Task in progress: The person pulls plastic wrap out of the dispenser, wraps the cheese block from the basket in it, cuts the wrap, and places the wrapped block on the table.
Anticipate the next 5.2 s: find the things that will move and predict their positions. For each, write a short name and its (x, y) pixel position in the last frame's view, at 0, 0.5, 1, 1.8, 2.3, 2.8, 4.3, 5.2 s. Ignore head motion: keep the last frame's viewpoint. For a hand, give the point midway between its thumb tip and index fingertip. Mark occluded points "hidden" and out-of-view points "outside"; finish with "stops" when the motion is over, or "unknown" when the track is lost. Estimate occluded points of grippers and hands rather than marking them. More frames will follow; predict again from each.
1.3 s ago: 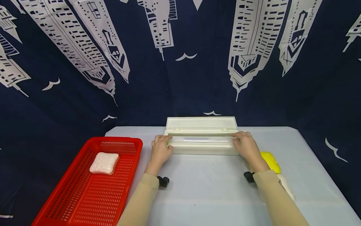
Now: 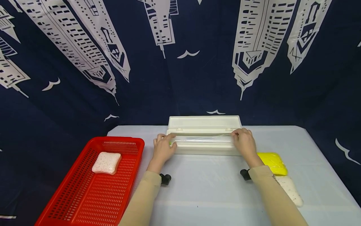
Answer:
clear plastic wrap sheet: (204, 139) (203, 139) (203, 138) (203, 130) (204, 123) (204, 113) (205, 136) (210, 173)
left hand: (179, 139) (178, 138) (178, 134) (172, 120) (170, 106) (166, 91) (163, 128) (165, 187)
right hand: (238, 134) (238, 134) (236, 135) (243, 121) (249, 107) (255, 88) (263, 129) (266, 190)

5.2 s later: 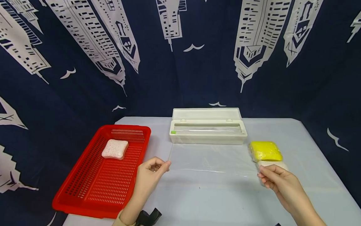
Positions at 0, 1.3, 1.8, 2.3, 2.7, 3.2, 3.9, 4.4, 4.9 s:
clear plastic wrap sheet: (213, 154) (207, 166) stops
left hand: (173, 166) (175, 193) (178, 197) (176, 198) (175, 200) (175, 199) (171, 190) (153, 154) (108, 127)
right hand: (262, 169) (245, 195) (248, 196) (246, 197) (247, 199) stops

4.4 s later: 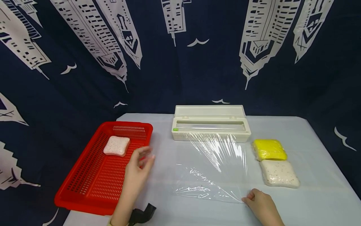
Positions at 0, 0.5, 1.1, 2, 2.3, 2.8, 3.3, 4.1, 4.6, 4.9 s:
white speckled cheese block: (117, 146) (117, 146) (117, 146) (118, 146) (119, 146) (116, 140) (120, 125) (167, 141) (201, 166) (204, 168)
left hand: (156, 152) (110, 125) (117, 137) (121, 149) (122, 149) (119, 141) (122, 127) (169, 144) (205, 167) (209, 168)

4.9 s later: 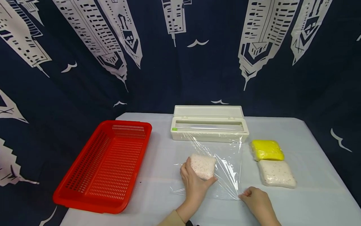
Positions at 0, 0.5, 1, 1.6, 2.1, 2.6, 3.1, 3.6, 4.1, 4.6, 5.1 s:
left hand: (207, 168) (212, 171) (212, 173) (177, 181) (177, 188) (178, 182) (181, 177) (182, 176) (183, 175) (184, 172) (185, 173)
right hand: (246, 197) (246, 197) (244, 196) (247, 195) (248, 194) (249, 183) (246, 185) (244, 186) (244, 186) (245, 184) (243, 182)

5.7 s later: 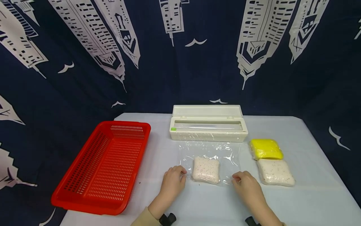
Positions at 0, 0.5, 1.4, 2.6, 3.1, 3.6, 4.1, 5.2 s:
white speckled cheese block: (206, 170) (206, 170) (207, 165) (207, 149) (207, 146) stops
clear plastic wrap sheet: (209, 160) (208, 161) (208, 157) (207, 147) (207, 144) stops
left hand: (189, 175) (199, 179) (200, 172) (202, 145) (201, 139) (201, 138) (180, 131) (183, 126)
right hand: (238, 180) (222, 184) (223, 174) (221, 146) (220, 139) (220, 137) (224, 135) (179, 130)

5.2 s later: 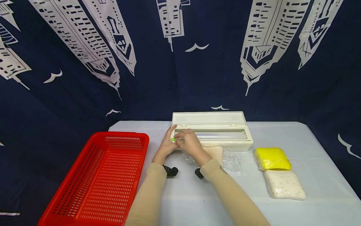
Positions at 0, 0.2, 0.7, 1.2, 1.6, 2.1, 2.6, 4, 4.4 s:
small green slide cutter: (174, 139) (174, 139) (174, 139) (180, 139) (200, 140) (214, 140) (245, 140) (249, 140) (249, 140)
left hand: (183, 134) (181, 134) (182, 134) (185, 134) (185, 135) (184, 136) (185, 136) (175, 146) (183, 145)
right hand: (179, 139) (177, 140) (177, 139) (184, 139) (203, 140) (219, 140) (251, 140) (253, 145) (252, 144)

